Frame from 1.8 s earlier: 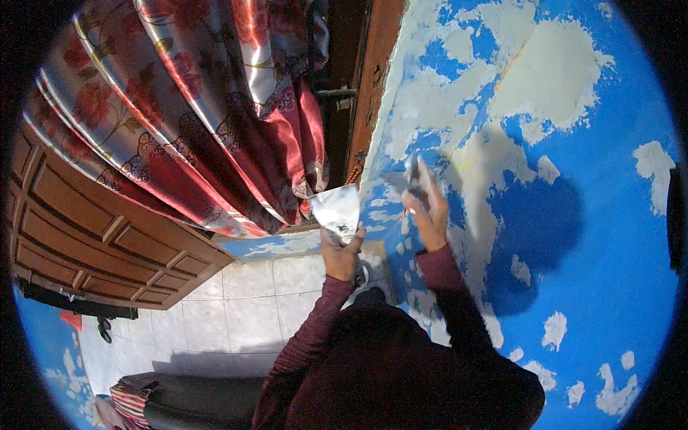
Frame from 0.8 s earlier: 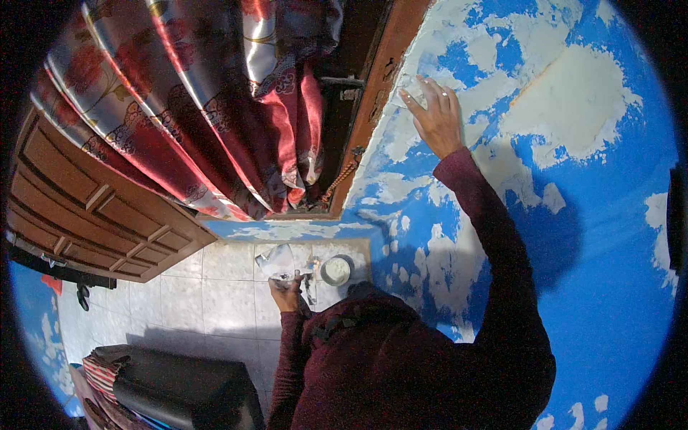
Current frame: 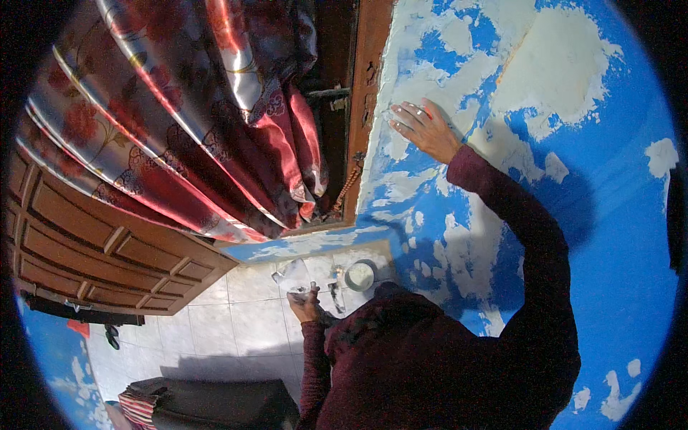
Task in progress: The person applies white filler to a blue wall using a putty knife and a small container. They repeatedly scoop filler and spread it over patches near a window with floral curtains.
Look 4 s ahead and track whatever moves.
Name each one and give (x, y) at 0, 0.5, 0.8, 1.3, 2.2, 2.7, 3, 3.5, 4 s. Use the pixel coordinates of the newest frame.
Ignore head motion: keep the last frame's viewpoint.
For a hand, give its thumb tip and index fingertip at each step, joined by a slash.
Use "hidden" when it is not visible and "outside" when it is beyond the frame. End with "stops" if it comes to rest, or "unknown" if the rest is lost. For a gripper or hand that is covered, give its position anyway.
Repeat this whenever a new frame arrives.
flat scraper with orange grip: (404, 116) (405, 102) (408, 93) (423, 72) (418, 81) (410, 92) (414, 80) (405, 78) (432, 86)
left hand: (314, 285)/(302, 289) (317, 292)/(304, 293) (316, 294)/(302, 291) (317, 294)/(305, 296) (319, 294)/(307, 296) stops
right hand: (414, 130)/(392, 118) (416, 114)/(393, 102) (423, 104)/(394, 94) (435, 93)/(412, 76) (428, 100)/(405, 82) (420, 106)/(397, 91) (428, 92)/(402, 75) (417, 88)/(393, 75) (421, 98)/(426, 69)

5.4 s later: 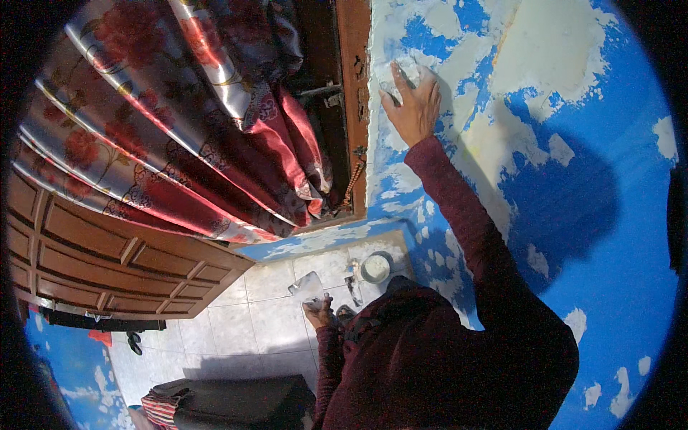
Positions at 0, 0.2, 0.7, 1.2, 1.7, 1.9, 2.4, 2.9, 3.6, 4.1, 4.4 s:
putty knife with patterned handle: (311, 295) (310, 297) (308, 306) (313, 305) (311, 304) (308, 299) (307, 308) (314, 306) (315, 293) (348, 257) (350, 260)
flat scraper with orange grip: (400, 80) (394, 102) (398, 139) (390, 114) (418, 118) (397, 105) (394, 140) (399, 128) (400, 212) (387, 209) (370, 228)
left hand: (327, 297)/(315, 297) (327, 299)/(315, 298) (325, 305)/(310, 304) (328, 304)/(316, 305) (327, 303)/(314, 303) (326, 300)/(313, 300) (323, 309)/(310, 309) (329, 307)/(315, 305) (326, 296)/(321, 295) (340, 257)/(343, 259) (344, 258)/(348, 258)
right hand: (387, 92)/(394, 63) (382, 115)/(385, 87) (393, 152)/(389, 129) (403, 124)/(377, 113) (408, 131)/(411, 105) (386, 120)/(392, 94) (380, 153)/(381, 130) (387, 143)/(398, 117) (412, 204)/(394, 203) (399, 216)/(392, 206) (389, 230)/(374, 225)

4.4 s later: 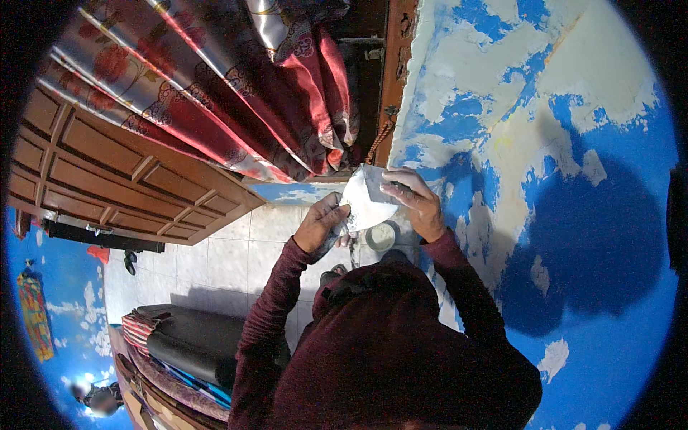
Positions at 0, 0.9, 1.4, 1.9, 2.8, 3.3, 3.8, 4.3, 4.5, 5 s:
putty knife with patterned handle: (353, 213) (348, 194) (319, 243) (315, 269) (363, 244) (364, 235) (378, 229) (373, 235) stops
flat scraper with orange grip: (382, 186) (396, 202) (394, 218) (395, 235) (420, 191) (410, 181) (415, 176) (405, 174) stops
left hand: (347, 209)/(351, 211) (329, 210)/(348, 188) (318, 249)/(320, 244) (319, 281)/(315, 273) (362, 249)/(359, 244) (361, 243)/(359, 231) (377, 238)/(379, 229) (367, 238)/(369, 229) stops
right hand: (401, 193)/(386, 183) (412, 200)/(402, 192) (421, 211)/(392, 202) (418, 240)/(395, 225) (435, 200)/(420, 182) (418, 192)/(413, 173) (412, 187)/(423, 163) (407, 181)/(405, 169) (410, 178)/(403, 169) (411, 180)/(398, 174)

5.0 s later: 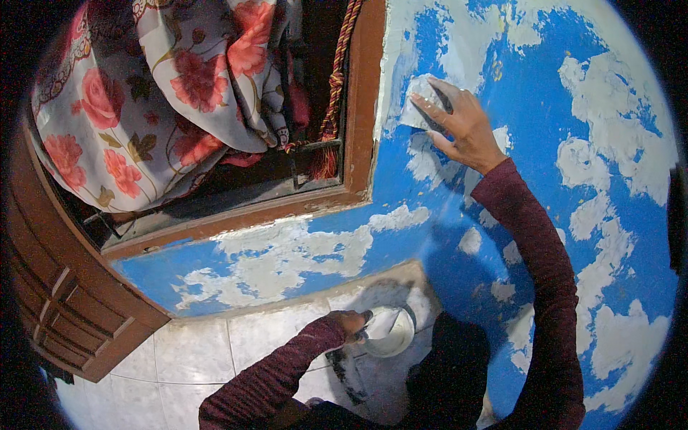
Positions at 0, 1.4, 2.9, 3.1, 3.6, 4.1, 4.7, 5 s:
flat scraper with orange grip: (426, 104) (399, 112) (407, 117) (403, 120) (403, 120) (404, 118) (408, 106) (402, 89)
right hand: (437, 127)/(415, 97) (416, 127)/(393, 111) (405, 142)/(398, 109) (408, 144)/(393, 116) (409, 146)/(395, 117) (413, 145)/(401, 116) (417, 132)/(399, 105) (416, 106)/(388, 90)

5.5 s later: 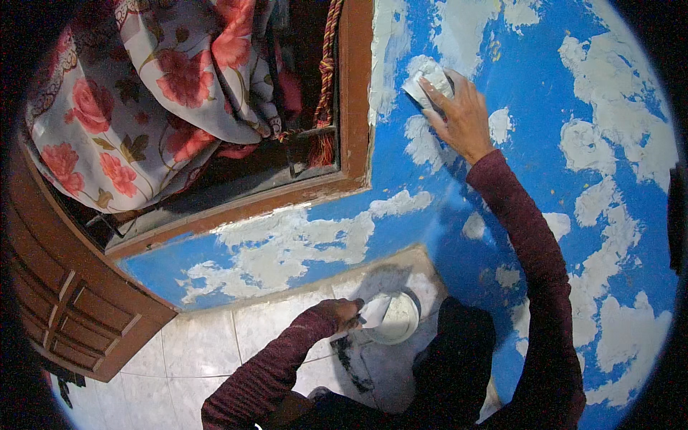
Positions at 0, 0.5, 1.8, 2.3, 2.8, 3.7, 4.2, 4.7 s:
putty knife with patterned handle: (368, 315) (368, 313) (368, 314) (364, 314) (318, 305) (350, 319) (346, 319) (352, 331)
flat scraper with orange grip: (428, 85) (395, 104) (388, 111) (383, 112) (419, 313) (373, 307) (385, 305) (402, 302)
left hand: (360, 320)/(353, 312) (363, 316)/(355, 310) (366, 318)/(357, 310) (357, 319)/(350, 314) (323, 325)/(315, 321) (363, 328)/(356, 319) (361, 324)/(355, 319) (354, 326)/(355, 326)
right hand: (431, 106)/(418, 77) (394, 128)/(387, 95) (409, 126)/(381, 112) (406, 131)/(382, 109) (418, 298)/(415, 287) (372, 316)/(376, 315) (389, 334)/(387, 332) (413, 309)/(405, 301)

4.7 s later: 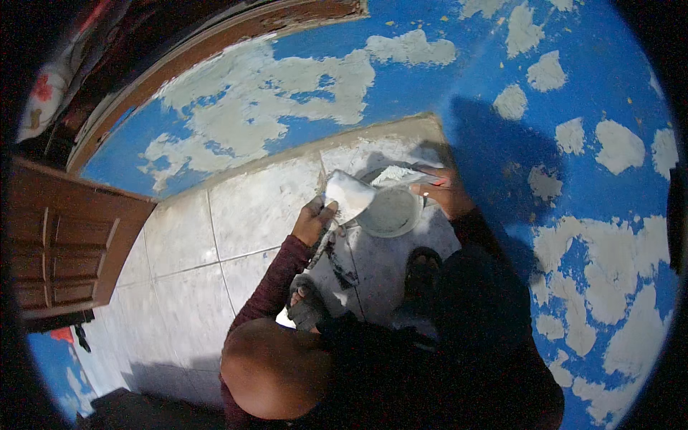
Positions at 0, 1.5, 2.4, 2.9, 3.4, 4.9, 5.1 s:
putty knife with patterned handle: (339, 209) (325, 199) (279, 169) (331, 179) (323, 196) (320, 188) (324, 187)
flat scraper with orange grip: (406, 178) (416, 192) (482, 35) outside outside outside outside
left hand: (341, 201)/(343, 202) (322, 196)/(320, 203) (274, 160)/(282, 159) (317, 155)/(337, 147) (309, 183)/(325, 181) (305, 174)/(323, 172) (306, 175)/(326, 171)
right hand: (420, 191)/(411, 179) (443, 180)/(422, 176) (511, 64)/(478, 19) outside outside outside outside

